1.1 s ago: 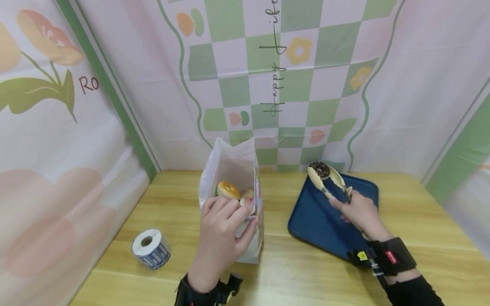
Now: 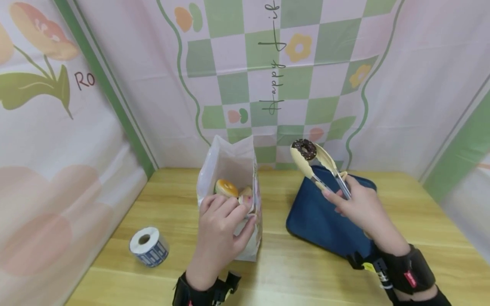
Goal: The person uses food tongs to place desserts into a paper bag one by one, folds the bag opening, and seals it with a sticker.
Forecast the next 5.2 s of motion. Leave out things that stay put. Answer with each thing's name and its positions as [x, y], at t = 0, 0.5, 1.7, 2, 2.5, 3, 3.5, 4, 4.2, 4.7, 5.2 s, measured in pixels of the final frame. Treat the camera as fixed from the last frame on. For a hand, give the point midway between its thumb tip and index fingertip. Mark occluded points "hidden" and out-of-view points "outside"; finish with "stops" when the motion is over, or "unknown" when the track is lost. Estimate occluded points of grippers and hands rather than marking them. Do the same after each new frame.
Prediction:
chocolate sprinkle donut: [304, 150] [293, 145] [243, 152] [234, 157] hidden hidden hidden hidden hidden hidden hidden
cream-tipped metal tongs: [331, 183] [323, 181] [281, 191] [273, 193] [287, 195] [318, 199] [359, 196] [386, 195] [391, 197] [400, 205] [411, 215]
right hand: [339, 189] [334, 188] [298, 206] [290, 207] [304, 206] [337, 213] [373, 211] [396, 206] [399, 211] [415, 212] [419, 225]

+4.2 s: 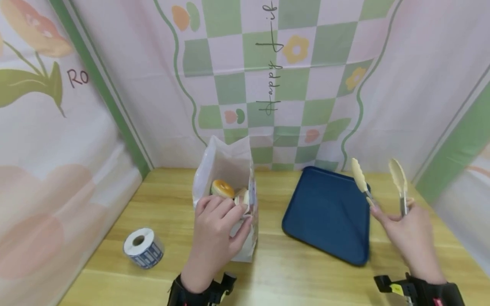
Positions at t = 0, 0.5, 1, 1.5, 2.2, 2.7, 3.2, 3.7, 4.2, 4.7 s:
cream-tipped metal tongs: [387, 199] [395, 207] [404, 217] [406, 224] [409, 235] stops
animal-print paper bag: [227, 198] [228, 196] [230, 196] [230, 196] [228, 198] [231, 199] [228, 199] [234, 193] [241, 189] [241, 189]
left hand: [257, 216] [256, 215] [257, 215] [257, 216] [257, 211] [242, 221] [244, 219] [223, 195] [219, 176] [220, 175]
right hand: [393, 212] [408, 212] [412, 225] [413, 236] [417, 217] [302, 161] [258, 147] [282, 155] [290, 177] [283, 176]

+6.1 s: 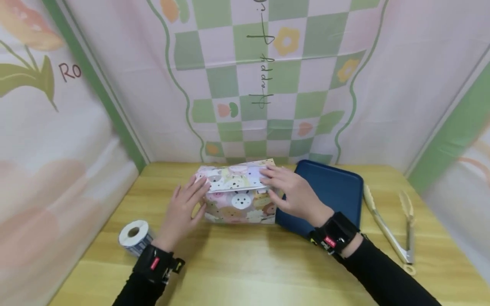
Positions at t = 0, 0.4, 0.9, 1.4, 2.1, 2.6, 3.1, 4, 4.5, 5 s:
animal-print paper bag: [237, 192] [234, 176] stops
roll of blue stickers: [137, 238] [137, 238] [141, 235] [165, 231] [197, 218] [202, 213] [203, 213] [212, 210] [213, 209] [211, 205]
left hand: [216, 196] [180, 216] [147, 242] [170, 241] [210, 235] [215, 236] [216, 237] [221, 242] [222, 242] [221, 238]
right hand: [274, 186] [259, 208] [233, 246] [219, 234] [211, 225] [216, 224] [217, 225] [223, 229] stops

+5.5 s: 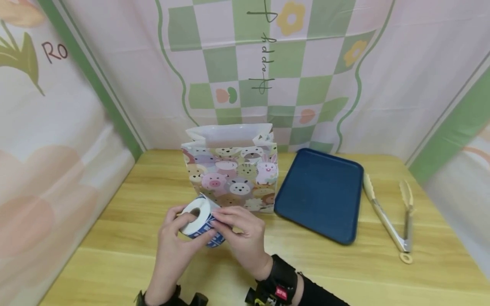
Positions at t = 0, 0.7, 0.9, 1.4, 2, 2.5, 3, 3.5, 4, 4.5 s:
roll of blue stickers: [202, 221] [204, 225] [207, 226] [207, 228] [190, 222] [156, 225] [144, 229] [131, 228] stops
blue and white sticker: hidden hidden hidden [214, 224] [211, 224] [234, 234] [291, 182] [305, 141] [268, 121] hidden
left hand: [216, 231] [216, 229] [215, 227] [210, 222] [194, 216] [163, 219] [149, 223] [168, 196] [199, 145] [211, 157]
right hand: [220, 221] [217, 218] [218, 217] [219, 220] [222, 235] [246, 227] [311, 163] [321, 140] [279, 134] [272, 154]

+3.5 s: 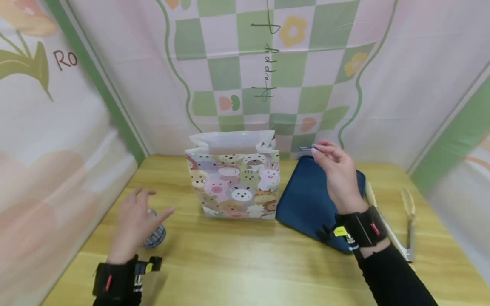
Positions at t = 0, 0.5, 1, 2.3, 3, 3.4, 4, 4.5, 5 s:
animal-print paper bag: [235, 175] [234, 178] [237, 183] [236, 188] [239, 189] stops
blue and white sticker: [307, 148] [271, 128] hidden [260, 154] [263, 162] [262, 165] [237, 183] [237, 187] [236, 188]
left hand: [171, 201] [203, 151] [214, 162] [216, 169] [224, 181] stops
right hand: [323, 147] [281, 141] [274, 160] [276, 165] [274, 184] [273, 187] [247, 175] [242, 177] [240, 180]

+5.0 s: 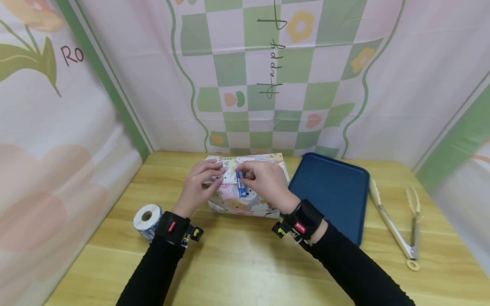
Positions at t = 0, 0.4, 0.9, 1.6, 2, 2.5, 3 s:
right hand: [245, 176] [245, 175] [244, 172] [249, 175] [248, 194] [248, 209] [275, 199]

